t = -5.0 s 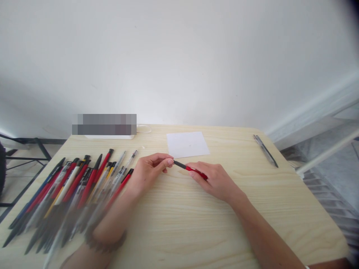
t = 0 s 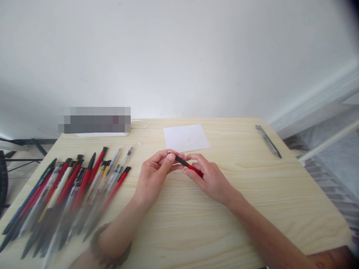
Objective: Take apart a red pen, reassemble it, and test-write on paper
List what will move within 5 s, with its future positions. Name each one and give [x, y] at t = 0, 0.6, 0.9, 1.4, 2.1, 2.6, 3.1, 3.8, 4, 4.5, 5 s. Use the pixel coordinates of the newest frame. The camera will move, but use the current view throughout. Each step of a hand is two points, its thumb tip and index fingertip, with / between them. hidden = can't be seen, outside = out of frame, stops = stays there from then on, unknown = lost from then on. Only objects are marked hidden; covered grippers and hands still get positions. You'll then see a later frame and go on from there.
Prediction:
red pen with black grip: [188, 165] [186, 166] [185, 166] [186, 168] [185, 168] [185, 167] [179, 158] [181, 160] [182, 163] [180, 157] [181, 158]
left hand: [174, 156]/[179, 155] [174, 156]/[178, 158] [178, 157]/[178, 159] [186, 170]/[187, 167] [187, 171]/[186, 164] [183, 164]/[181, 158] [172, 156]/[170, 150] [173, 160]/[174, 157] [175, 163]/[179, 158] [172, 156]/[174, 152] [173, 157]/[174, 151]
right hand: [186, 171]/[184, 162] [182, 175]/[181, 162] [180, 179]/[180, 159] [179, 183]/[179, 159] [183, 179]/[182, 153] [203, 157]/[186, 160] [207, 152]/[192, 156] [195, 165]/[191, 174] [197, 163]/[197, 178] [193, 162]/[193, 162] [190, 169]/[191, 163]

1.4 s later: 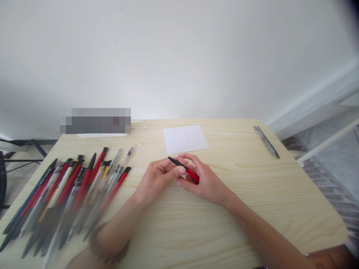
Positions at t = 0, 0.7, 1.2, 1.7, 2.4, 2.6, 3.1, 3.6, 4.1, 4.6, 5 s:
red pen with black grip: [185, 168] [184, 168] [184, 167] [179, 159] [181, 160] [181, 163] [179, 157] stops
left hand: [185, 170]/[187, 167] [186, 171]/[185, 164] [182, 164]/[180, 158] [171, 156]/[169, 151] [173, 160]/[174, 157] [175, 163]/[178, 158] [172, 156]/[173, 152] [172, 157]/[174, 152] [173, 157]/[167, 147] [158, 148]/[167, 148] [158, 149]/[161, 150]
right hand: [179, 183]/[178, 160] [182, 179]/[181, 153] [202, 158]/[185, 160] [206, 152]/[191, 156] [194, 165]/[190, 174] [196, 163]/[196, 178] [192, 162]/[192, 162] [189, 170]/[190, 163] [192, 162]/[188, 168] [195, 159]/[191, 170] [189, 166]/[185, 168]

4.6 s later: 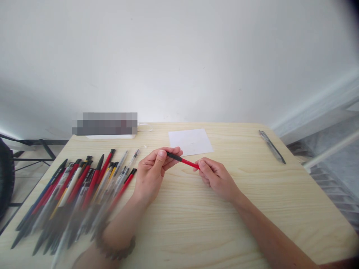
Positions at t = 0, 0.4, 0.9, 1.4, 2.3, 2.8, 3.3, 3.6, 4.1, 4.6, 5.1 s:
red pen with black grip: [186, 161] [185, 163] [187, 163] [185, 164] [188, 165] [182, 158] [187, 161] [188, 159] [195, 157] [198, 157] [201, 159]
left hand: [166, 151]/[174, 151] [165, 152]/[168, 153] [166, 152]/[169, 150] [168, 153]/[170, 150] [173, 156]/[175, 154] [160, 148]/[161, 149] [168, 153]/[170, 151] [170, 153]/[171, 149] [181, 161]/[180, 156] [182, 161]/[179, 159] [186, 165]/[183, 162]
right hand: [201, 162]/[197, 173] [195, 169]/[190, 172] [193, 172]/[194, 169] [197, 166]/[191, 174] [193, 172]/[191, 179] [194, 170]/[191, 162] [196, 169]/[191, 159] [198, 163]/[197, 158] [219, 147]/[206, 153] [226, 146]/[204, 154] [231, 145]/[215, 161]

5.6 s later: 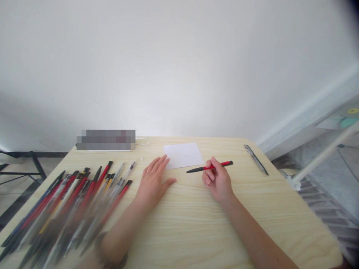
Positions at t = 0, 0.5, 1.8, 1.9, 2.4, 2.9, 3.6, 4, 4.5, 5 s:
red pen with black grip: [210, 167] [212, 161] [204, 157] [205, 156] [199, 147] [197, 151] [225, 151] [217, 150] [233, 147] [254, 155]
small white sheet of paper: [184, 155] [188, 166] [186, 163] stops
left hand: [174, 177]/[172, 160] [179, 182]/[181, 172] [179, 183]/[179, 171] [179, 183]/[179, 171] [179, 183]/[179, 168] [179, 183]/[178, 169] [178, 182]/[176, 166] unknown
right hand: [214, 159]/[208, 166] [200, 157]/[198, 155] [199, 153]/[192, 147] [203, 152]/[193, 146] [190, 164]/[193, 146] [194, 157]/[190, 159] [221, 164]/[219, 149] [216, 165]/[215, 145] [233, 151]/[228, 143] [249, 153]/[249, 154]

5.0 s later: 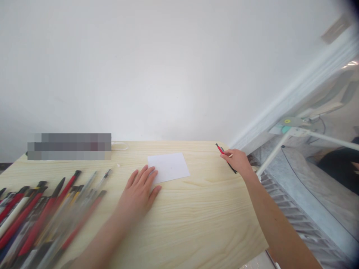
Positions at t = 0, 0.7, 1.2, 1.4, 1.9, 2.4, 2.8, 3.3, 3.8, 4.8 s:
red pen with black grip: [82, 221] [82, 221] [82, 221] [82, 221] [91, 210] [99, 201] [115, 184] [109, 196] [120, 186] [161, 177]
left hand: [159, 186]/[158, 173] [160, 187]/[158, 173] [159, 187]/[158, 173] [158, 186]/[155, 176] [118, 184]/[116, 181] [102, 197]/[95, 203] [113, 184]/[108, 192] [118, 170]/[111, 179] [124, 163]/[120, 173] [153, 186]/[155, 183]
right hand: [222, 155]/[222, 156] [222, 156]/[223, 156] [213, 156]/[213, 158] [199, 159]/[197, 161] [176, 171]/[175, 166] [177, 172]/[175, 167] [177, 172]/[175, 168] [177, 172]/[175, 168] [176, 175]/[172, 170] [180, 161]/[176, 165]

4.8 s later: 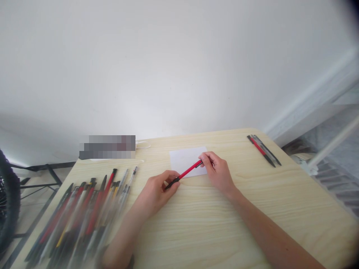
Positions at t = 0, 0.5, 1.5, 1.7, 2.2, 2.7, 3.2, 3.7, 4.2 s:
red pen with black grip: [185, 173] [181, 173] [188, 175] [188, 170] [187, 170] [188, 169] [188, 169] [189, 166] [187, 171]
black pen grip section with refill: hidden hidden hidden hidden hidden hidden hidden [177, 169] [172, 177]
left hand: [178, 183]/[180, 179] [175, 178]/[174, 172] [177, 179]/[178, 188] [177, 178]/[177, 171] [172, 172]/[173, 179] [174, 173]/[173, 175] [178, 177]/[175, 170] [173, 172]/[172, 173] [178, 179]/[180, 174]
right hand: [203, 156]/[200, 160] [194, 172]/[188, 169] [195, 173]/[196, 171] [197, 168]/[198, 171] [195, 168]/[196, 168] [196, 168]/[196, 167] [196, 168]/[196, 167] [196, 168]/[195, 166] [195, 172]/[190, 168]

